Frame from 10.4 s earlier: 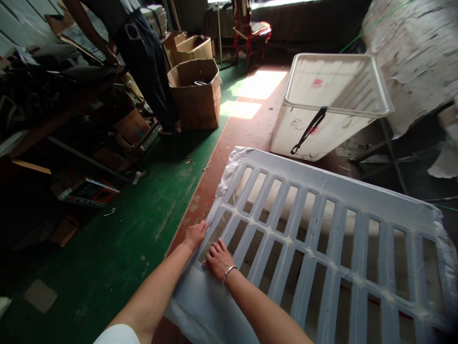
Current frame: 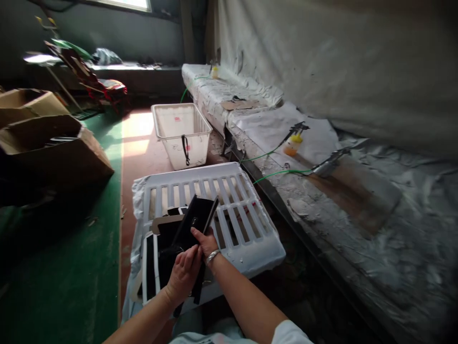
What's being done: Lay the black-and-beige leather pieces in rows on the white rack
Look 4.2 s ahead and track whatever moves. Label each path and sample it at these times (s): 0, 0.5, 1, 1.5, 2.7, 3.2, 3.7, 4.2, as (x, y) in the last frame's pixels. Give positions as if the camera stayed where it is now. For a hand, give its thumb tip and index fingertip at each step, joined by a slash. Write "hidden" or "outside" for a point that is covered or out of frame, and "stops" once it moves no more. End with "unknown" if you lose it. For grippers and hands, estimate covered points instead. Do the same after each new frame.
black-and-beige leather piece: (195, 227) (261, 218) (271, 204) (260, 209) (261, 217) (264, 219) (262, 218) (261, 216)
black-and-beige leather piece: hidden (198, 238) (198, 238) (198, 238) (198, 238) (198, 238) (198, 238) (212, 224)
left hand: (195, 261)/(201, 248) (244, 227)/(239, 227) (259, 232)/(255, 234) (258, 229)/(254, 232) (258, 216)/(255, 213) (260, 214)/(258, 214) (234, 214)/(229, 206) (220, 214)/(221, 213)
right hand: (196, 226)/(198, 224) (270, 222)/(271, 214) (274, 216)/(281, 205) (261, 217)/(268, 209) (268, 220)/(265, 214) (270, 221)/(266, 213) (267, 217)/(265, 212) (239, 203)/(234, 214)

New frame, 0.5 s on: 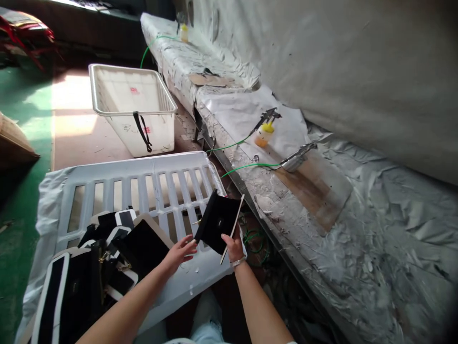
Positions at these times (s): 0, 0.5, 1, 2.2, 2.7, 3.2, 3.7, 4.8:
black-and-beige leather piece: (219, 224) (237, 201) (226, 206) (227, 215) stops
black-and-beige leather piece: (143, 247) (143, 247) (143, 247) (143, 247) (143, 247) (143, 247) (160, 232) (229, 216)
left hand: (194, 238)/(193, 235) (220, 235)/(216, 237) (219, 231)/(215, 234) (223, 215)/(221, 211) (225, 212)/(223, 212) (190, 217)/(185, 207) (162, 224)/(166, 222) (227, 236)/(226, 219)
right hand: (225, 232)/(230, 219) (239, 215)/(247, 203) (225, 216)/(234, 206) (233, 219)/(232, 211) (236, 219)/(232, 211) (233, 216)/(232, 209) (194, 205)/(188, 218) (224, 215)/(231, 205)

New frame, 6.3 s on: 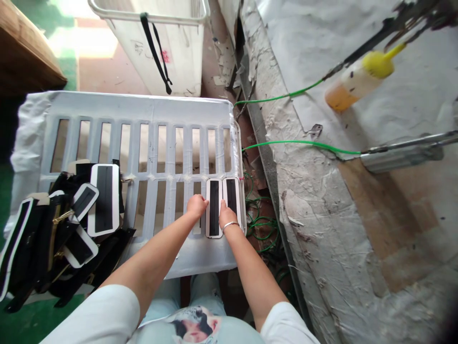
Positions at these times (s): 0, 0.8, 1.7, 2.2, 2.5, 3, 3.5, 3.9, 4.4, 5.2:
black-and-beige leather piece: (104, 199) (104, 199) (148, 225) (194, 215) (197, 213) (195, 210) (194, 209) (194, 208) (195, 208) (186, 195)
left hand: (208, 201)/(205, 204) (74, 203)/(62, 187) (149, 212)/(152, 216) (186, 202)/(193, 203) (191, 214)/(189, 212) (193, 209)/(188, 214) (192, 211)/(186, 215) (191, 210)/(187, 214) (192, 211)/(185, 213) (71, 202)/(56, 188)
right hand: (223, 213)/(222, 201) (114, 207)/(121, 203) (143, 242)/(137, 240) (197, 223)/(198, 228) (199, 215)/(199, 220) (199, 213)/(203, 218) (198, 213)/(203, 214) (199, 213)/(205, 214) (199, 213)/(204, 210) (117, 192)/(125, 184)

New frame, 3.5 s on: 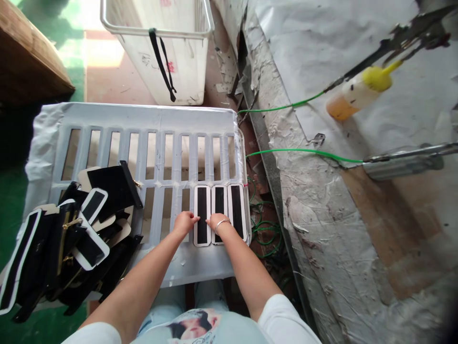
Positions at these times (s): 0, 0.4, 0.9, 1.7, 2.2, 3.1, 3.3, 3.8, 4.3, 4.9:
black-and-beige leather piece: (202, 216) (202, 215) (203, 215) (200, 204) stops
black-and-beige leather piece: (113, 187) (113, 187) (113, 187) (113, 187) (113, 187) (116, 174) (129, 161) (191, 206) (203, 218) (196, 214)
left hand: (200, 218)/(195, 222) (199, 217)/(195, 221) (200, 218)/(193, 220) (89, 210)/(75, 197) (94, 222)/(87, 211) (109, 189)/(115, 177) (106, 171)/(114, 164) (144, 210)/(158, 210) (188, 232)/(192, 222) (177, 227)/(179, 218)
right hand: (206, 220)/(210, 221) (206, 220)/(212, 221) (207, 220)/(212, 217) (130, 200)/(137, 192) (127, 176)/(129, 177) (106, 183)/(117, 185) (142, 165)/(137, 175) (185, 190)/(192, 186) (195, 214)/(200, 207) (188, 209)/(195, 202)

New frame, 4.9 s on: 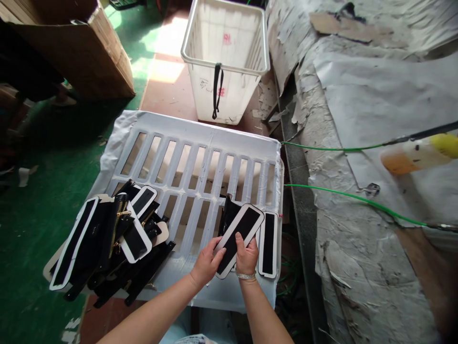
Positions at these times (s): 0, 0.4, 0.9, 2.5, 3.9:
black-and-beige leather piece: (238, 239) (240, 238) (220, 240) (215, 233) (167, 259)
left hand: (224, 249)/(225, 240) (225, 247)/(227, 236) (213, 243)/(211, 248) unknown
right hand: (238, 234)/(242, 228) (241, 233)/(244, 228) (226, 237)/(225, 240) (221, 230)/(215, 222) (112, 231)/(72, 201)

